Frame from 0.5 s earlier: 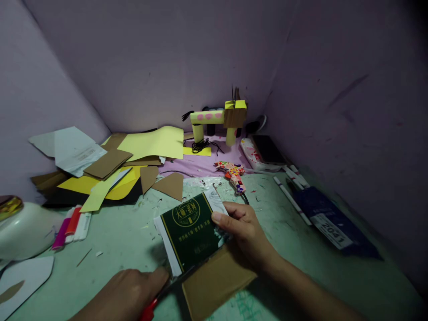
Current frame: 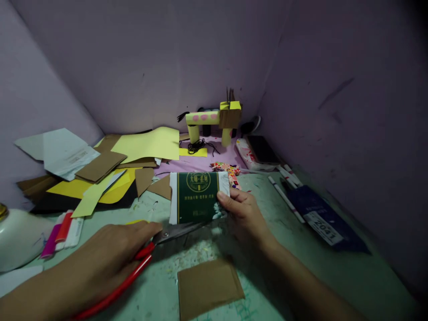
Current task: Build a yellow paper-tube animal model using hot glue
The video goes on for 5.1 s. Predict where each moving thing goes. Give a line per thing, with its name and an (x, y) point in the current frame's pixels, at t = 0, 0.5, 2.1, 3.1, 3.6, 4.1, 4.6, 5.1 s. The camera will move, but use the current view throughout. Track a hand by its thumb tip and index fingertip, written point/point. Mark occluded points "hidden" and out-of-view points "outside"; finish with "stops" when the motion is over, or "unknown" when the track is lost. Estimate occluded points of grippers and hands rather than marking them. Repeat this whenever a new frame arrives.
folded cardboard with green printed side: (198, 198) (198, 210) (180, 208) (180, 225) (181, 229) (188, 240) (194, 237) (194, 246)
right hand: (221, 192)/(217, 196) (208, 198)/(208, 204) (205, 277)/(205, 264) (195, 230)/(193, 204) (196, 246)/(189, 209) (223, 282)/(202, 261) (222, 281)/(198, 272) (235, 295)/(213, 238)

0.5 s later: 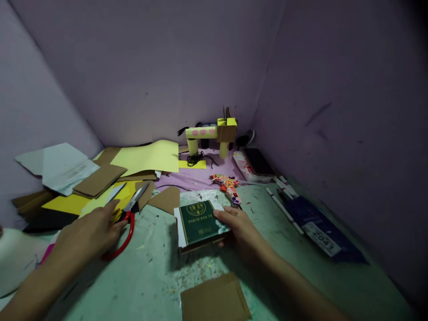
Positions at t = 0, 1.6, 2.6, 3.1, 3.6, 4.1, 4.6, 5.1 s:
folded cardboard with green printed side: (201, 224) (183, 221) (184, 239) (184, 244) (191, 256) (196, 253) (198, 262) (197, 263)
left hand: (127, 213)/(121, 206) (172, 220)/(178, 218) (163, 227)/(156, 202) (156, 218)/(163, 215) (169, 214)/(167, 229) (176, 228)/(179, 230) (169, 225)/(163, 210) (175, 217)/(178, 221)
right hand: (210, 211)/(209, 217) (209, 296)/(208, 281) (199, 245)/(195, 217) (200, 261)/(191, 222) (228, 301)/(206, 278) (227, 299)/(202, 290) (241, 314)/(217, 252) (219, 226)/(219, 212)

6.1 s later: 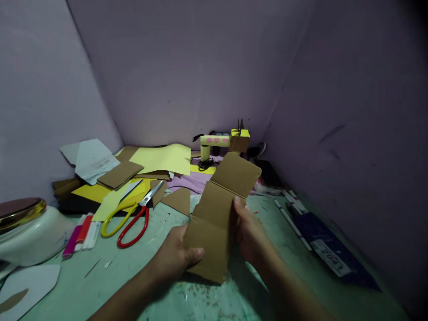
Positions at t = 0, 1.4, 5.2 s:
folded cardboard with green printed side: (217, 214) (243, 202) (248, 209)
left hand: (210, 252)/(213, 234) (151, 210)/(145, 201) unknown
right hand: (234, 194)/(222, 194) (266, 187)/(252, 188) (261, 210)/(253, 199)

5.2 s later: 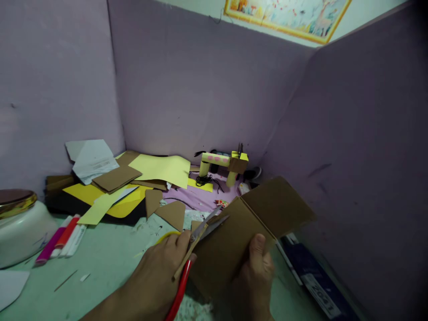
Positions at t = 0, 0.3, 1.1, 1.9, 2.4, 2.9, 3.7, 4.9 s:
red and yellow scissors: hidden (191, 246) hidden (192, 243) (194, 245) (196, 248) (200, 243) (201, 244)
folded cardboard with green printed side: (244, 232) (244, 233) (243, 234) (238, 239) (227, 243) (231, 244) (232, 244) (230, 248)
thin cardboard strip: (187, 255) (188, 257) (186, 247) (185, 250) (183, 248) (184, 255) (186, 251) (205, 257)
right hand: (258, 234)/(249, 223) (257, 235)/(251, 224) (254, 234)/(247, 226) (249, 239)/(240, 233) (248, 220)/(246, 218) (247, 223)/(246, 217) (240, 227)/(241, 219) (238, 231)/(238, 223)

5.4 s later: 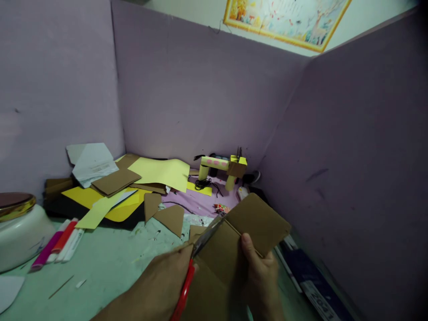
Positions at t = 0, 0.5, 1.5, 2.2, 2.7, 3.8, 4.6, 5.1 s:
red and yellow scissors: (198, 250) (198, 250) (167, 219) (170, 218) (131, 202) (196, 259) (191, 269) (191, 267)
folded cardboard with green printed side: (231, 252) (226, 254) (212, 279) (210, 285) (200, 246) (257, 224) (273, 221) (262, 224)
thin cardboard strip: (198, 247) (193, 234) (166, 245) stops
right hand: (240, 235)/(241, 228) (234, 238)/(234, 235) (220, 237)/(214, 233) (209, 251)/(201, 240) (249, 223)/(218, 231) (262, 221)/(256, 220) (277, 225)/(273, 223) (272, 226)/(265, 219)

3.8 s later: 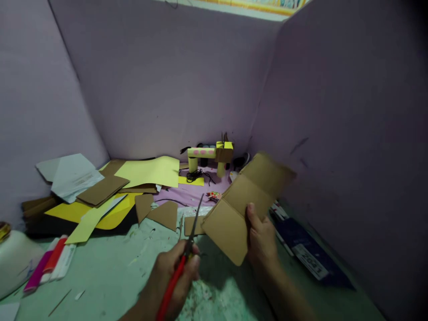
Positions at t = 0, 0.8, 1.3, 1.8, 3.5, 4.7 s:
red and yellow scissors: (187, 251) (184, 260) (186, 258) (187, 262) (188, 254) (188, 258)
folded cardboard with green printed side: (244, 205) (257, 199) (248, 204) (249, 204) (266, 199) (249, 208)
left hand: (201, 256)/(197, 256) (180, 278)/(197, 255) (178, 279)/(194, 253) (175, 292)/(189, 269) (186, 258)/(194, 236) (189, 257)/(190, 221)
right hand: (247, 202)/(244, 202) (260, 203)/(259, 201) (256, 204)/(252, 199) (256, 204)/(252, 200) (248, 220)/(247, 217) (246, 221)/(250, 211)

